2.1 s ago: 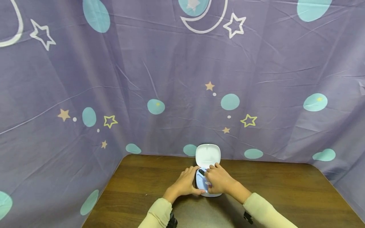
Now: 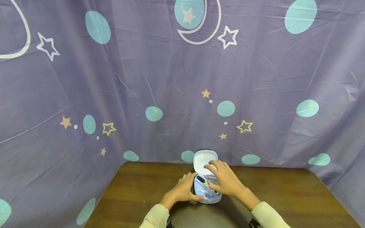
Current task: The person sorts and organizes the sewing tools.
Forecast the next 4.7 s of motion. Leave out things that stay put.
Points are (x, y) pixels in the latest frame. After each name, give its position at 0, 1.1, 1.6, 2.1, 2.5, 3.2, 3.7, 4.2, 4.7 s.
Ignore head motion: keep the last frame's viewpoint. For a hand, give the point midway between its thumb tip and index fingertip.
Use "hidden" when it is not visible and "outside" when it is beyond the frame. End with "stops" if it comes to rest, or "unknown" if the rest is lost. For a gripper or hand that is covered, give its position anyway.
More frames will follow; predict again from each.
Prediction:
blue sewing kit case with white lid: (206, 181) (206, 181) (206, 181) (208, 183) (208, 184) (209, 186) (209, 189) stops
left hand: (197, 185) (191, 161) (192, 160) (195, 162) (195, 162) (197, 167) (197, 175) (199, 182) (199, 187)
right hand: (201, 174) (214, 157) (213, 158) (214, 161) (214, 161) (214, 166) (213, 174) (213, 182) (212, 188)

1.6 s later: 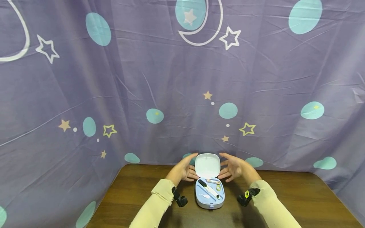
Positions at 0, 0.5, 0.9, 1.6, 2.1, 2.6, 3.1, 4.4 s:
blue sewing kit case with white lid: (209, 185) (210, 187) (210, 187) (211, 189) (211, 193) stops
left hand: (193, 163) (197, 164) (196, 165) (198, 170) (199, 178) (200, 186) (201, 190) (202, 192)
right hand: (215, 161) (216, 164) (216, 164) (216, 169) (215, 177) (215, 186) (214, 192) (213, 192)

